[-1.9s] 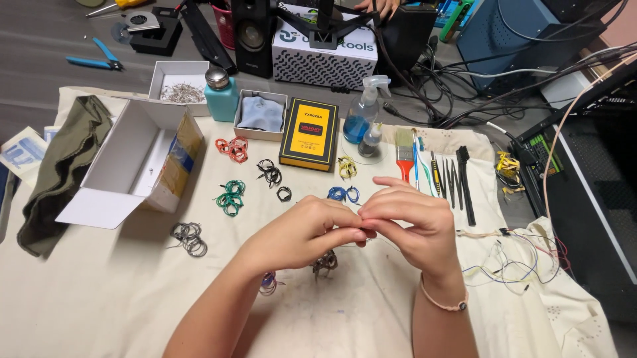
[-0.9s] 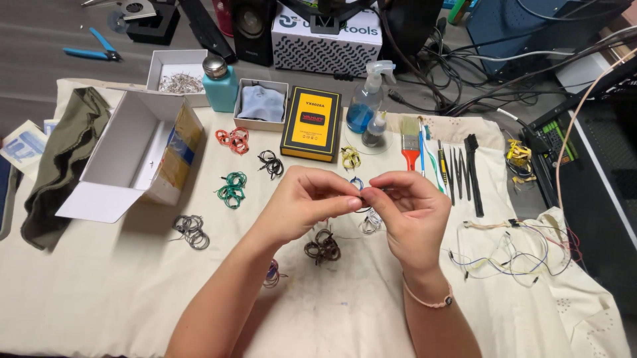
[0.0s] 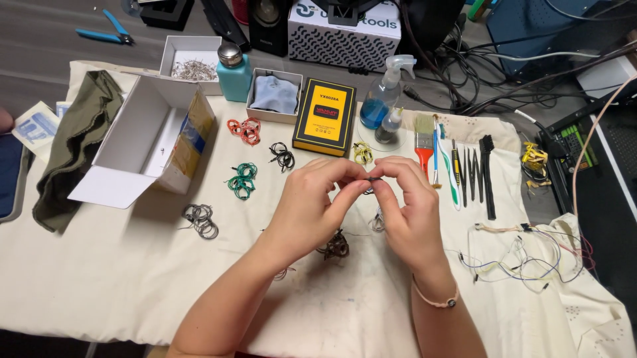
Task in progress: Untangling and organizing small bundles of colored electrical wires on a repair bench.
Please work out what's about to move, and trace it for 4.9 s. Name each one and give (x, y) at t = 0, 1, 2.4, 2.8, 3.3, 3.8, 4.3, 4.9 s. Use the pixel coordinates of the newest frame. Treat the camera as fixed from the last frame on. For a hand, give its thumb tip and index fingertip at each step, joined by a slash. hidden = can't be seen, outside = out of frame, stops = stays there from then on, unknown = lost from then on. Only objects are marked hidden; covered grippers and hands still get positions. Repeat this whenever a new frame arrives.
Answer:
black wire coil: (369, 186) (366, 175) (377, 181) (371, 172) (374, 176) (364, 187) (317, 164) hidden
left hand: (362, 179)/(369, 178) (363, 171)/(373, 160) (369, 183)/(376, 183) (362, 174)/(373, 168) (364, 173)/(368, 165) (355, 188)/(360, 183) (311, 166)/(316, 161) (284, 167)/(288, 166)
right hand: (378, 176)/(371, 172) (380, 176)/(388, 163) (382, 171)/(399, 166) (373, 174)/(373, 155) (377, 183)/(382, 161) (378, 179)/(370, 177) (359, 174)/(354, 151) (393, 163)/(384, 142)

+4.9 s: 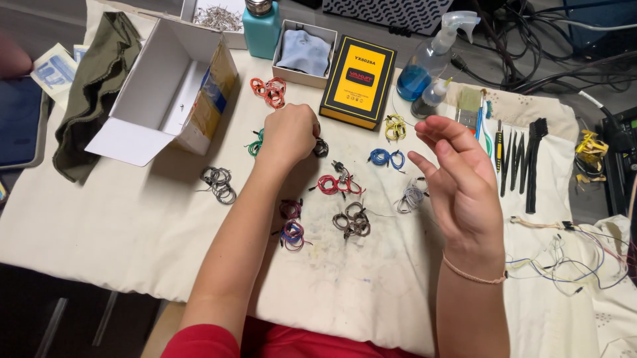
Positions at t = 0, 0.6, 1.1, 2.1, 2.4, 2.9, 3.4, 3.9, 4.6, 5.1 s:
white jumper wire: hidden hidden hidden (547, 273) (576, 274) (515, 276) (522, 268) (495, 279) (482, 252) (550, 209)
tangled multicolored wire bundle: (565, 254) (565, 254) (581, 257) (613, 271) (633, 284) (613, 294) (608, 294) (596, 293) (587, 285) (582, 265)
left hand: (309, 137)/(314, 136) (334, 132)/(332, 127) (411, 182)/(415, 163) (536, 296)/(526, 297) (576, 290)/(538, 254) (549, 248)/(556, 245) (543, 255)/(535, 257) (544, 261)/(538, 270) (541, 207)/(541, 206) (476, 123)/(499, 143)
right hand: (441, 145)/(431, 120) (544, 187)/(542, 172) (517, 247)/(515, 242) (542, 236)/(539, 228) (600, 245)/(606, 233) (559, 249)/(558, 242) (549, 259)/(549, 256) (551, 261)/(554, 255) (542, 259)/(582, 226) (514, 257)/(500, 271)

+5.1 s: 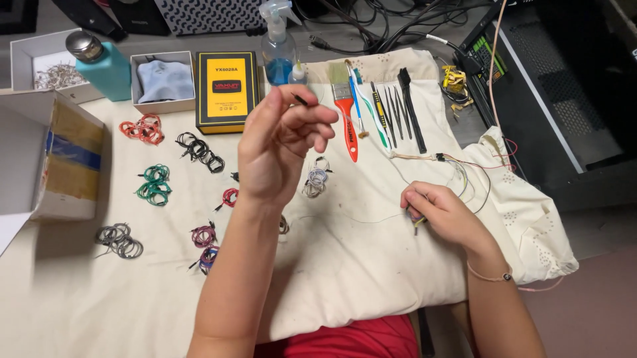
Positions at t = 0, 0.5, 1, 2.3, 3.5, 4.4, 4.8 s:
white jumper wire: (373, 144) (371, 183) (293, 179) (266, 161) (255, 137) (262, 186) (259, 170)
left hand: (278, 93)/(312, 104) (350, 142)/(338, 121) (285, 189)/(293, 197) (254, 168)/(269, 169) (244, 135)/(253, 141) (252, 199)/(268, 205) (253, 176)/(258, 160)
right hand: (407, 195)/(403, 211) (424, 177)/(431, 150) (291, 150)/(284, 152) (269, 143)/(255, 154) (275, 144)/(267, 146) (266, 188)/(262, 179) (268, 170)/(268, 162)

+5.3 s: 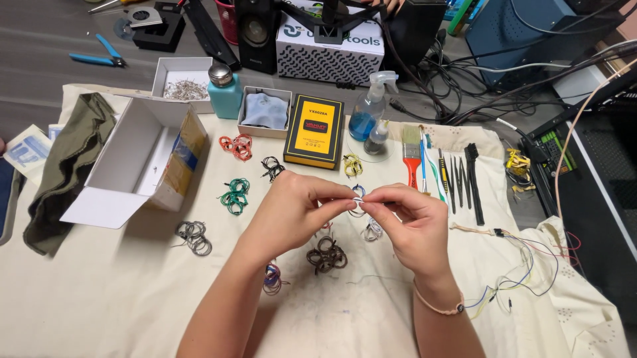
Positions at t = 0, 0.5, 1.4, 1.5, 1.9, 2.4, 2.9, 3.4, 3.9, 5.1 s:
white jumper wire: (357, 205) (358, 194) (365, 188) (365, 185) (365, 183) (377, 188) (367, 180) (365, 184) (374, 188) (365, 190)
left hand: (351, 204)/(360, 195) (348, 197)/(357, 194) (356, 183)/(361, 181) (357, 183)/(361, 181) (355, 178)/(362, 173) (370, 187)/(375, 185) (360, 180)/(368, 173) (351, 181)/(357, 173) (365, 189)/(374, 183) (360, 191)/(366, 186)
right hand: (363, 204)/(366, 197) (370, 187)/(364, 185) (358, 203)/(368, 171) (365, 193)/(372, 169) (391, 181)/(387, 181) (393, 176)/(378, 177) (377, 181)/(366, 181) (360, 191)/(361, 189) (391, 181)/(379, 184) (371, 187)/(363, 186)

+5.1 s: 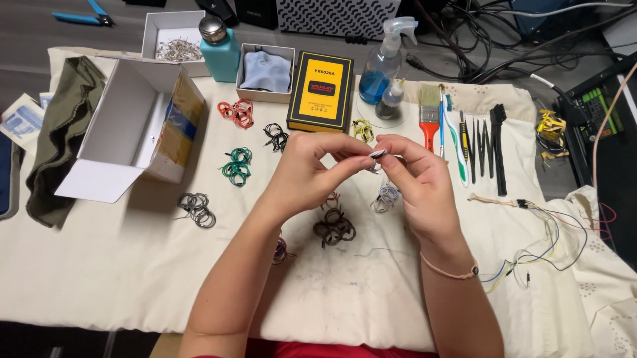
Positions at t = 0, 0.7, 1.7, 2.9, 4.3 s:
white jumper wire: (376, 158) (395, 187) (387, 193) stops
tangled multicolored wire bundle: (532, 232) (532, 232) (568, 261) (514, 272) (539, 270)
red jumper wire: (605, 216) (605, 216) (605, 216) (497, 221) (461, 244)
left hand: (370, 159)/(377, 153) (358, 149)/(355, 133) (471, 276)/(476, 257) (497, 232)/(506, 225) (471, 204)/(467, 205)
right hand: (383, 155)/(374, 153) (408, 184)/(409, 183) (513, 278)/(526, 259) (480, 234)/(468, 240) (582, 225)/(578, 222)

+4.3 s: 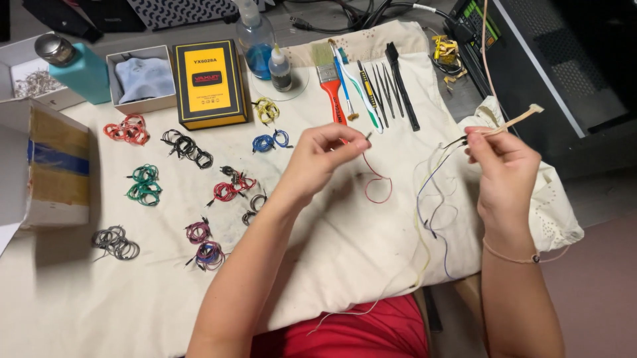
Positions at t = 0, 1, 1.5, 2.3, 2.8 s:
tangled multicolored wire bundle: (441, 184) (426, 143) stops
red jumper wire: (377, 184) (298, 77) (288, 129) (324, 132) (257, 101)
left hand: (365, 143)/(364, 145) (297, 137)/(294, 108) (276, 147)/(286, 159) (291, 142)/(309, 159) (234, 89)/(251, 79)
right hand: (474, 130)/(471, 128) (332, 117)/(333, 58) (279, 115)/(273, 111) (319, 117)/(322, 120) (266, 127)/(267, 144)

